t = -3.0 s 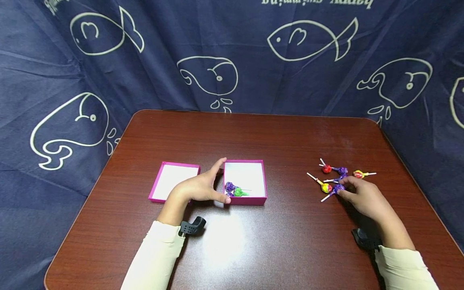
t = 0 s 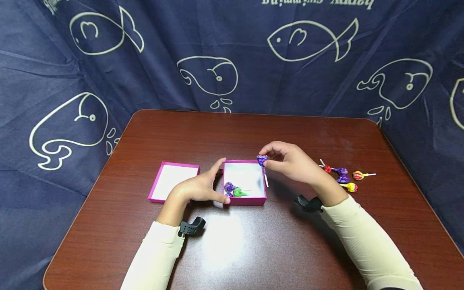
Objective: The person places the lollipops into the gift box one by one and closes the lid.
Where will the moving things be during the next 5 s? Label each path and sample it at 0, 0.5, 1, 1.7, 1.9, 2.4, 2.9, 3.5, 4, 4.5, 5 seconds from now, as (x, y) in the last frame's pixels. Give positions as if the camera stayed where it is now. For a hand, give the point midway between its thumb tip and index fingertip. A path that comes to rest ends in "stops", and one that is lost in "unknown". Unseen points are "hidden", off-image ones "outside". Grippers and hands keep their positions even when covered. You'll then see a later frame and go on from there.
purple lollipop: (262, 161) (242, 163) (237, 173) (237, 182) stops
right hand: (267, 161) (246, 163) (241, 175) (241, 181) (241, 182) (242, 182) (241, 182) (242, 178) (272, 168) (313, 174) (332, 184)

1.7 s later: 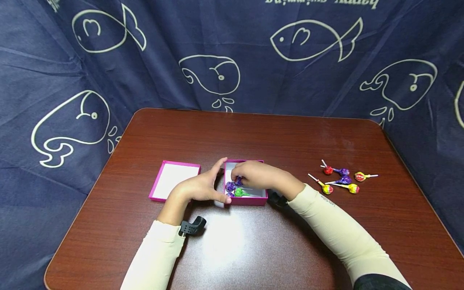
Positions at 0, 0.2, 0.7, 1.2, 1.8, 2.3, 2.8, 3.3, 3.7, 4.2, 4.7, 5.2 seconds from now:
right hand: (243, 181) (242, 182) (243, 182) (242, 182) (243, 178) (274, 168) (315, 175) (334, 185) (334, 188) (331, 190) (330, 190) (327, 189)

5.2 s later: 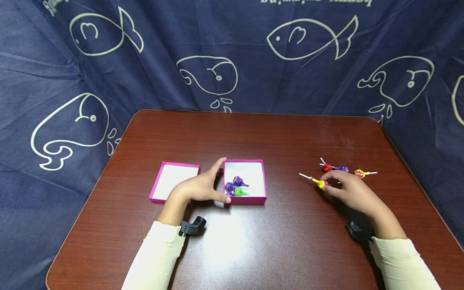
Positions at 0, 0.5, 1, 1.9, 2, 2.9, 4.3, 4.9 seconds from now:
yellow and red lollipop: (320, 184) (315, 178) (306, 170) (282, 160) (279, 159) (249, 158) (230, 171) (229, 175)
right hand: (326, 187) (319, 179) (311, 169) (285, 161) (282, 160) (254, 161) (232, 173) (234, 177)

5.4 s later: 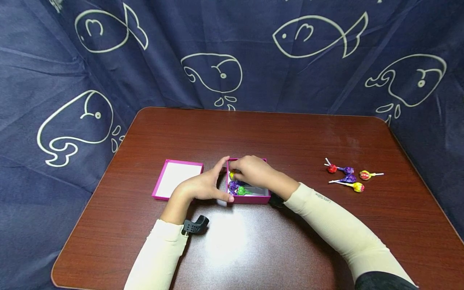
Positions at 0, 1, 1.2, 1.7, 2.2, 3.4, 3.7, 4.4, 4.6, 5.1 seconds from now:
yellow and red lollipop: (357, 187) (357, 187) (357, 187) (357, 187) (357, 187) (356, 185) (356, 173) (322, 158) (309, 155) (279, 153)
right hand: (238, 177) (282, 152) (300, 149) (342, 162) (363, 177) (362, 184) (362, 176) (325, 158) (313, 156) (282, 153)

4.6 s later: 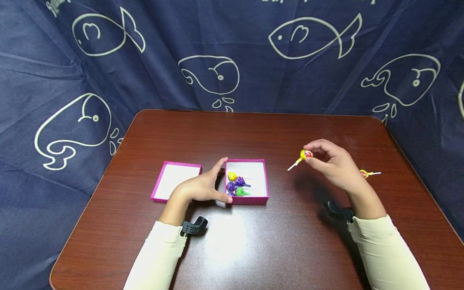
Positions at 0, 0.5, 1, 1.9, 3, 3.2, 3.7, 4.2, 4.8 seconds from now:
yellow and red lollipop: (305, 155) (275, 153) (258, 154) (241, 171) (239, 173) (240, 173) (238, 174) (235, 175) (233, 171)
right hand: (310, 155) (279, 153) (261, 155) (245, 173) (244, 177) (244, 176) (242, 179) (238, 180) (243, 183)

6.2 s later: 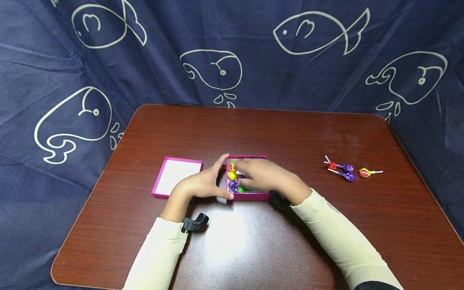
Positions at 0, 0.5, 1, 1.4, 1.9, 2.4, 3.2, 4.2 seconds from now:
purple lollipop: (349, 176) (349, 176) (349, 176) (349, 176) (349, 176) (347, 176) (346, 176) (326, 163)
right hand: (242, 178) (260, 163) (304, 160) (330, 161) (348, 168) (355, 178) (350, 180) (326, 163)

